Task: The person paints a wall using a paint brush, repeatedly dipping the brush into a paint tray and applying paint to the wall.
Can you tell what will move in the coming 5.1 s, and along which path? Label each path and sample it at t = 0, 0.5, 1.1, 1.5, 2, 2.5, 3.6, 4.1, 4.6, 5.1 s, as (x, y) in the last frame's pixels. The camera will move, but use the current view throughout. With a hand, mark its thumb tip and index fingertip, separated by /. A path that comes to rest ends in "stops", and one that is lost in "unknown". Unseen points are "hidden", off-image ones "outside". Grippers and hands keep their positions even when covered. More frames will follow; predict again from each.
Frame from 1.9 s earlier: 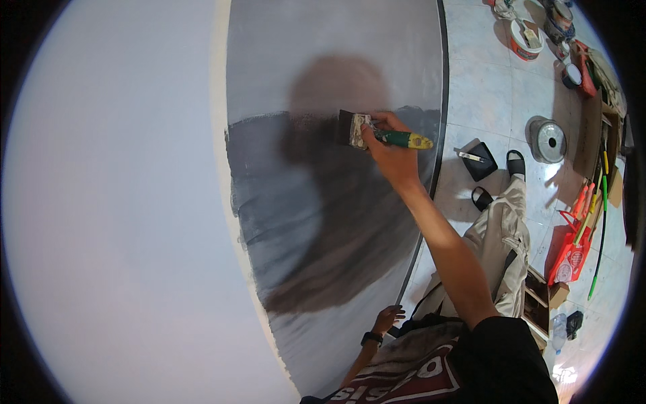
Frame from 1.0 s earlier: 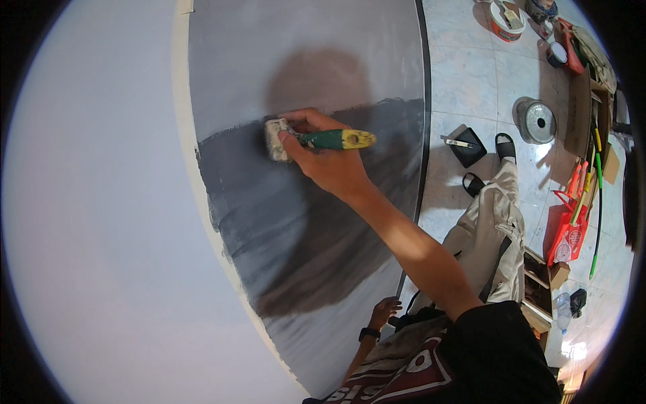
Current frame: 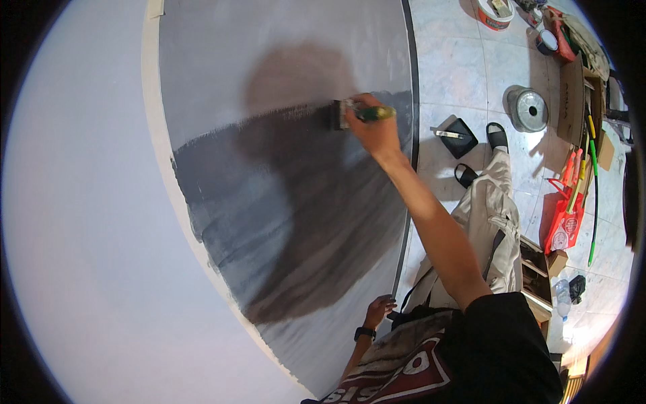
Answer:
paint brush with green and yellow handle: (358, 114) (359, 116) (363, 111) (308, 155) (371, 124) (311, 157) (367, 128) (351, 162) (486, 166) (495, 136)
left hand: (388, 297)/(392, 295) (385, 297)/(390, 295) (388, 297)/(392, 295) (399, 302)/(404, 301) (438, 307)/(441, 303) (458, 311)/(461, 306) (424, 297)/(428, 294) (418, 269)/(421, 266) (446, 195)/(447, 195) (453, 158)/(451, 158)
right hand: (342, 111)/(345, 105) (345, 110)/(348, 103) (346, 109)/(347, 97) (312, 147)/(286, 130) (374, 128)/(354, 119) (315, 160)/(286, 153) (352, 127)/(351, 116) (335, 166)/(325, 145) (483, 164)/(483, 156) (489, 135)/(490, 135)

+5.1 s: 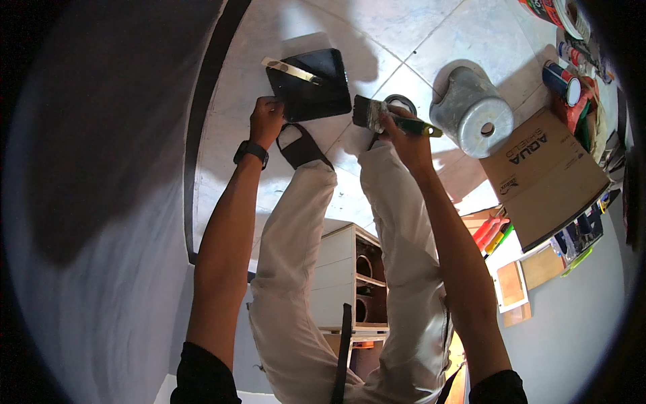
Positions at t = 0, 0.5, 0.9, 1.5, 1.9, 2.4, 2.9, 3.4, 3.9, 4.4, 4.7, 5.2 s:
paint brush with green and yellow handle: (394, 120) (478, 132) (504, 83) (509, 15) (547, 67) (552, 52) (550, 50) (547, 32) (562, 54) (564, 62) (567, 67) (559, 82)
black paint tray with stir stick: (310, 86) (328, 62) (405, 17) outside outside (549, 11) (553, 14) (558, 17) (549, 11) (533, 4) (534, 6) (528, 3)
gray plastic stool: (474, 115) (472, 110) (473, 80) (481, 18) (467, 7) stops
left hand: (279, 104)/(274, 101) (278, 86)/(273, 83) (319, 40)/(316, 36) outside outside outside (493, 4)/outside (500, 10)/outside (490, 0)/outside outside outside outside
right hand: (382, 114)/(381, 108) (481, 125)/(475, 124) (508, 82)/(505, 90) (510, 3)/(503, 7) (554, 64)/(541, 55) (550, 54)/(550, 39) (548, 50)/(548, 35) (544, 22)/(542, 21) (565, 46)/(556, 43) (567, 56)/(558, 52) (569, 61)/(560, 56) (554, 85)/(558, 56)

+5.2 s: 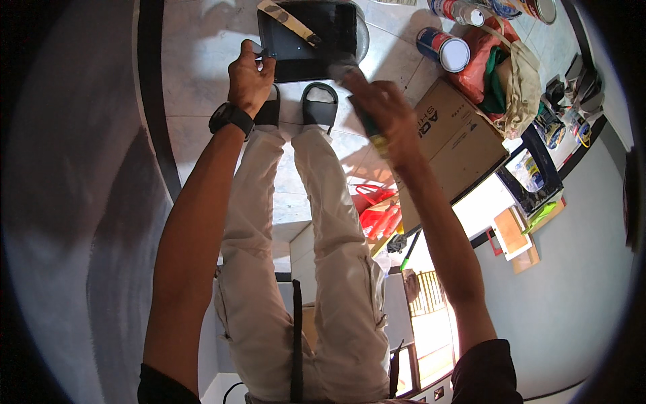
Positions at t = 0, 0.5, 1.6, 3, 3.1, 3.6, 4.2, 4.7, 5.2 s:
paint brush with green and yellow handle: (359, 106) (342, 126) (402, 134) hidden hidden hidden hidden hidden hidden
black paint tray with stir stick: (307, 40) (311, 40) (339, 48) stops
left hand: (269, 58)/(258, 54) (274, 54)/(259, 51) (268, 133)/(247, 117) (210, 310)/(210, 302) (209, 312)/(208, 303) (202, 314)/(202, 306) (197, 318)/(196, 309) (196, 321)/(196, 313) (193, 322)/(192, 313)
right hand: (359, 110)/(351, 79) (346, 138)/(336, 110) (430, 152)/(406, 117) unknown

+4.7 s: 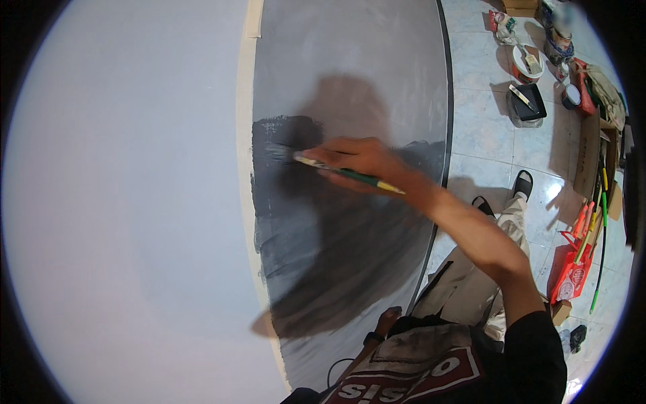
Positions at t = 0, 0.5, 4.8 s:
paint brush with green and yellow handle: (333, 169) (351, 175) (366, 156)
right hand: (327, 172)/(305, 156) (342, 175)/(314, 164) (345, 153)/(343, 139)

